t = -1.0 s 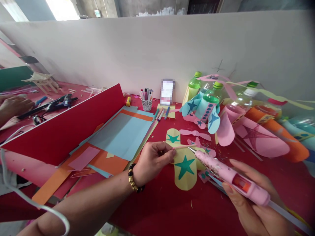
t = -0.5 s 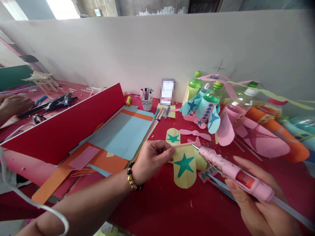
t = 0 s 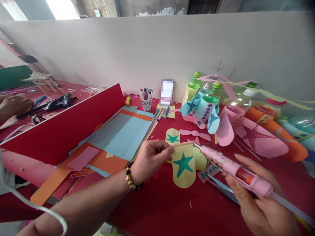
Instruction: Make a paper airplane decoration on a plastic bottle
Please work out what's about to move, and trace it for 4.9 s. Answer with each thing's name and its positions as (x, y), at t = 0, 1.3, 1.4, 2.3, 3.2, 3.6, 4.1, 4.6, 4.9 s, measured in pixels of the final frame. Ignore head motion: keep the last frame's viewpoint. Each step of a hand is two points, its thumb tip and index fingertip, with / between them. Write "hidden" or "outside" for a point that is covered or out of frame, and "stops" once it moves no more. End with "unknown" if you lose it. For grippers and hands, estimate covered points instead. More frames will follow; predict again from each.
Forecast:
pink hot glue gun: (235, 171) (224, 183) (225, 183) (233, 169) (228, 175) (224, 183) (223, 183) (229, 170) (230, 166)
left hand: (175, 149)/(171, 158) (178, 155)/(175, 163) (177, 154)/(175, 163) (177, 151)/(172, 161) (177, 154)/(173, 163) (177, 156)/(175, 164) (178, 156)/(176, 164) (177, 152)/(174, 161) (178, 153)/(173, 162)
right hand: (231, 177)/(236, 157) (220, 188)/(223, 167) (222, 188)/(224, 166) (230, 176)/(234, 157) (225, 183)/(228, 160) (221, 187)/(222, 166) (219, 188)/(221, 166) (226, 178)/(230, 157) (227, 175)/(232, 155)

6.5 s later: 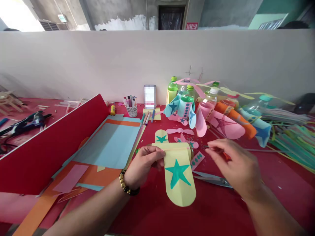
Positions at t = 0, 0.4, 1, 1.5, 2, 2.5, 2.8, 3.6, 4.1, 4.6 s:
yellow paper wing with green star: (179, 175) (180, 180) (183, 184) (204, 174) (197, 186) (188, 184) (185, 182) (182, 183) (181, 184) (181, 181)
green bottle wrapped in yellow paper: (174, 147) (174, 147) (174, 147) (166, 152) (168, 158) (165, 158) stops
left hand: (165, 151)/(162, 161) (169, 155)/(164, 166) (171, 159)/(168, 168) (159, 152)/(155, 143) (164, 173)/(157, 155) (166, 173)/(158, 155) (166, 172)/(159, 155) (164, 172)/(158, 155) (165, 173)/(158, 154) (165, 175)/(158, 154)
right hand: (210, 149)/(209, 145) (195, 157)/(192, 156) (198, 163)/(193, 163) (199, 158)/(196, 159) (190, 165)/(190, 168) (187, 164)/(184, 168) (185, 165)/(183, 167) stops

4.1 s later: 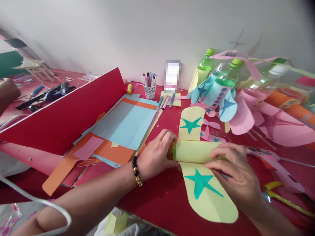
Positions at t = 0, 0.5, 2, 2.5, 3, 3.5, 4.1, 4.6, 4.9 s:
yellow paper wing with green star: (203, 184) (202, 181) (200, 183) (202, 181) (203, 179) (203, 176) (202, 175) (201, 173) (201, 172)
right hand: (208, 164)/(208, 169) (209, 163)/(207, 168) (208, 163)/(207, 168) (208, 161)/(206, 165) (205, 162)/(205, 165) (205, 162)/(206, 162) (200, 158)/(198, 147) stops

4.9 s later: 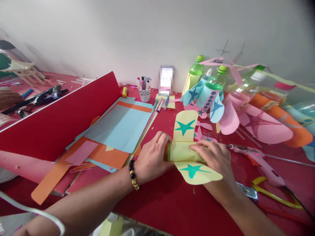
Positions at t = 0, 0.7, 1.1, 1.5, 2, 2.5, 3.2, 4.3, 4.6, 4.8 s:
yellow paper wing with green star: (193, 171) (189, 179) (181, 157) (172, 150) (158, 155) (164, 135) (155, 143) stops
green bottle wrapped in yellow paper: (185, 151) (188, 154) (190, 151) (191, 148) (184, 154) (178, 153) (179, 150) stops
left hand: (177, 161)/(170, 146) (174, 161)/(172, 144) (170, 148)/(174, 138) (173, 149)/(174, 146) (160, 142)/(160, 149) (150, 169)/(169, 172) (188, 186)/(183, 149) (182, 174)/(164, 125) (184, 175)/(163, 129) (186, 178)/(164, 129)
right hand: (193, 158)/(191, 147) (198, 164)/(198, 143) (199, 166)/(198, 142) (198, 161)/(202, 139) (190, 181)/(191, 149) (177, 179)/(182, 151) (180, 178)/(186, 149) (186, 179)/(188, 139) (185, 177)/(188, 139) (183, 186)/(186, 140)

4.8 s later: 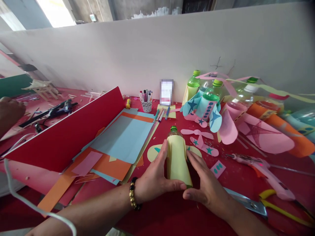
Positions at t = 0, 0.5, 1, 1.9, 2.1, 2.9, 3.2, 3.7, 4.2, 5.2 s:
yellow paper wing with green star: (155, 152) (158, 152) (156, 149) (163, 149) (164, 152) (163, 158) (162, 158) (160, 154) (160, 157) (153, 155)
green bottle wrapped in yellow paper: (178, 159) (179, 160) (179, 159) (180, 161) (180, 166) (181, 169) (181, 169) (179, 169) stops
pink paper strip with green dots: (218, 169) (218, 169) (218, 169) (218, 169) (218, 169) (218, 169) (218, 169) (218, 169) (218, 169) (211, 175)
left hand: (187, 189)/(165, 139) (187, 194)/(168, 138) (181, 171)/(172, 139) (176, 162)/(169, 133) (171, 153)/(167, 134) (171, 156)/(170, 137) (171, 156)/(169, 136) (171, 159)/(166, 128) (174, 170)/(177, 140) (184, 208)/(193, 178)
right hand: (185, 199)/(187, 150) (185, 199)/(188, 150) (185, 188)/(193, 149) (183, 198)/(183, 159) (183, 204)/(182, 163) (180, 220)/(177, 164) (181, 222)/(177, 164) (189, 227)/(188, 164) (210, 174)/(210, 159) (226, 167)/(221, 165)

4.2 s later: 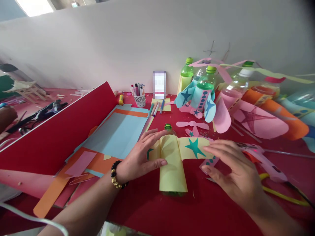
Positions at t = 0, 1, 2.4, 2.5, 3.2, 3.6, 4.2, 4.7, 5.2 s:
pink hot glue gun: (260, 156) (260, 156) (251, 151) (252, 151) (281, 197) (272, 215) outside outside outside
yellow paper wing with green star: (153, 152) (146, 151) stops
green bottle wrapped in yellow paper: (172, 161) (173, 160) (172, 155) stops
pink paper strip with green dots: (209, 163) (207, 164) outside outside (215, 211) (214, 210) (218, 213) stops
left hand: (167, 164)/(169, 133) (178, 200)/(187, 170) (220, 214)/(213, 207) (218, 215)/(213, 200) outside/(219, 233) outside outside outside outside
right hand: (203, 165)/(203, 150) (221, 156)/(216, 154) (258, 162)/(257, 158) (259, 163)/(258, 160) (293, 220)/(279, 214) outside outside outside outside/(274, 234)

